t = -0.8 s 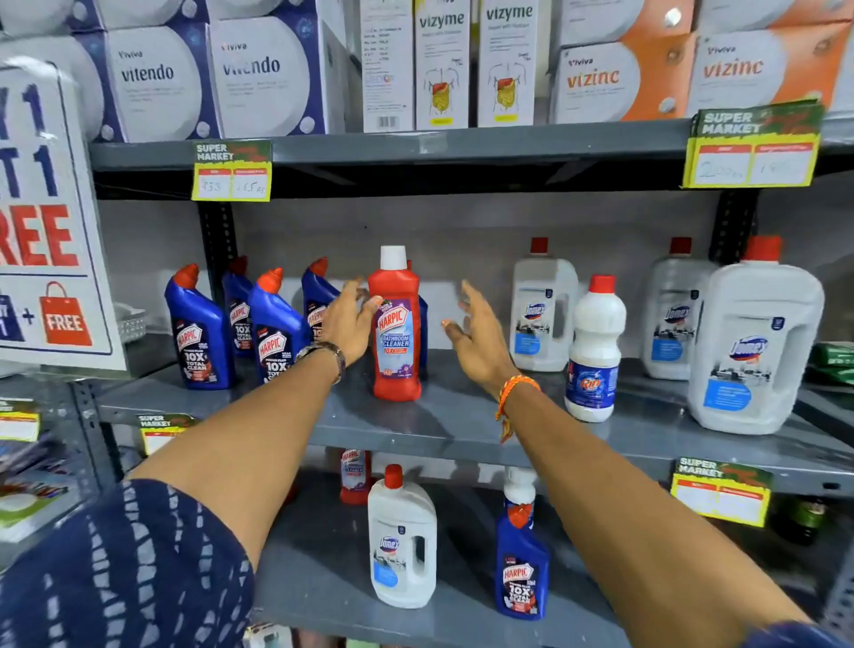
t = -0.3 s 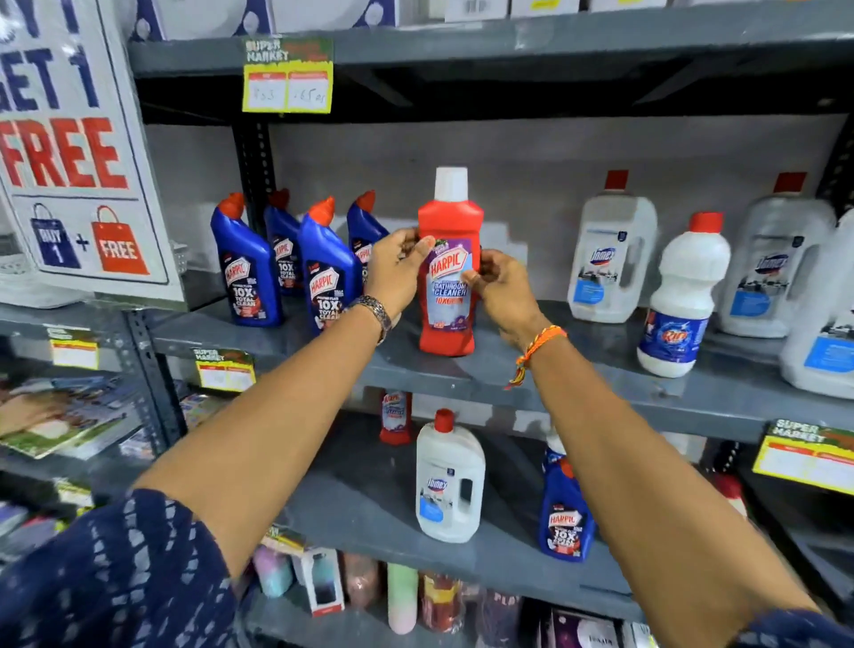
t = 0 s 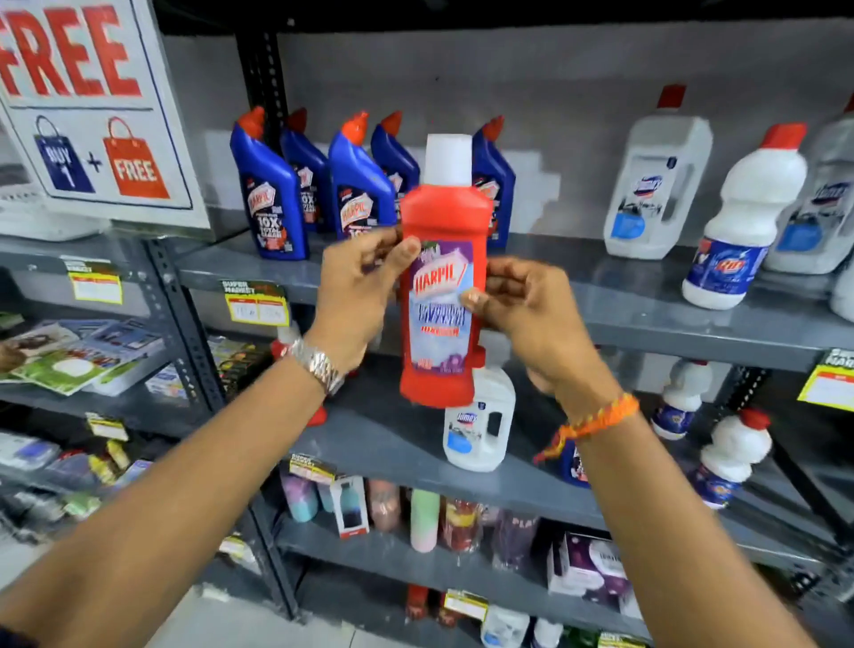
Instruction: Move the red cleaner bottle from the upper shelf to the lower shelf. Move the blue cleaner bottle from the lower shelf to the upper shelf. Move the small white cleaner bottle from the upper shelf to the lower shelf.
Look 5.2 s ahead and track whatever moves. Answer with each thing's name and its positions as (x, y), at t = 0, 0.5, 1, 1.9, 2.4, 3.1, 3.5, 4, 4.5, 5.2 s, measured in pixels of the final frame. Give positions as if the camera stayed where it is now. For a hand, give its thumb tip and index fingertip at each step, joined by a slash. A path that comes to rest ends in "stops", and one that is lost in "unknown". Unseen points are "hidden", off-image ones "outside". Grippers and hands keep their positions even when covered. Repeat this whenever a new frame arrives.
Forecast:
red Harpic bottle with white cap: (443, 277) (389, 400) (387, 391) stops
blue Harpic bottle with orange cap: (572, 462) (572, 462) (572, 462) (572, 462) (589, 439) (590, 463) (611, 329) (503, 209) (485, 216) (480, 220)
left hand: (413, 243)/(422, 241) (369, 391)/(371, 387) (371, 384)/(373, 377) (449, 431)/(446, 408) (579, 488)/(560, 446) (568, 513)/(569, 479) (579, 393)/(585, 338) (485, 271)/(480, 230) (475, 273)/(463, 235) (743, 297)/(690, 245)
right hand: (462, 299)/(466, 275) (405, 422)/(400, 404) (398, 406)/(398, 393) (576, 467)/(575, 439) (610, 447)/(619, 426) (622, 466)/(620, 441) (655, 317)/(655, 284) (530, 198)/(528, 186) (510, 201)/(511, 190) (714, 217)/(768, 180)

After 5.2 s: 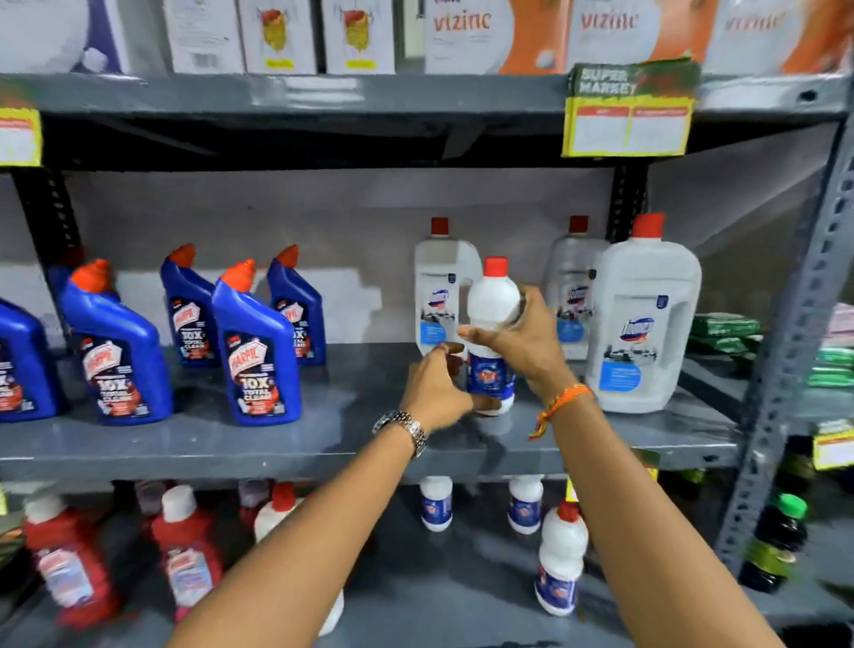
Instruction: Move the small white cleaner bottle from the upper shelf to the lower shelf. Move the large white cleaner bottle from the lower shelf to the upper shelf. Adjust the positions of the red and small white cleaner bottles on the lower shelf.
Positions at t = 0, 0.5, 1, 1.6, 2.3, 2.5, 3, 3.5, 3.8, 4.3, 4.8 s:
small white Rin bottle with red cap: (492, 337) (501, 368) (455, 572) (435, 553) (427, 559) stops
large white Domex bottle with red cap: (278, 528) (278, 528) (278, 528) (278, 528) (278, 528) (291, 556) (287, 641) (400, 441) (454, 320) (457, 328) (450, 323)
left hand: (500, 405)/(462, 355) (525, 487)/(480, 417) (474, 643)/(444, 592) (446, 611)/(426, 577) (300, 629)/(257, 575) (307, 621)/(274, 568) outside (416, 523)/(370, 445) (465, 377)/(420, 327) (466, 378)/(425, 339) (320, 374)/(294, 336)
right hand: (463, 333)/(503, 296) (492, 389)/(528, 330) (447, 602)/(464, 528) (428, 575)/(442, 518) (318, 553)/(341, 494) (298, 575)/(324, 514) (305, 647)/(330, 574) (427, 400)/(439, 339) (469, 286)/(476, 252) (471, 346)/(484, 309) (442, 367)/(474, 309)

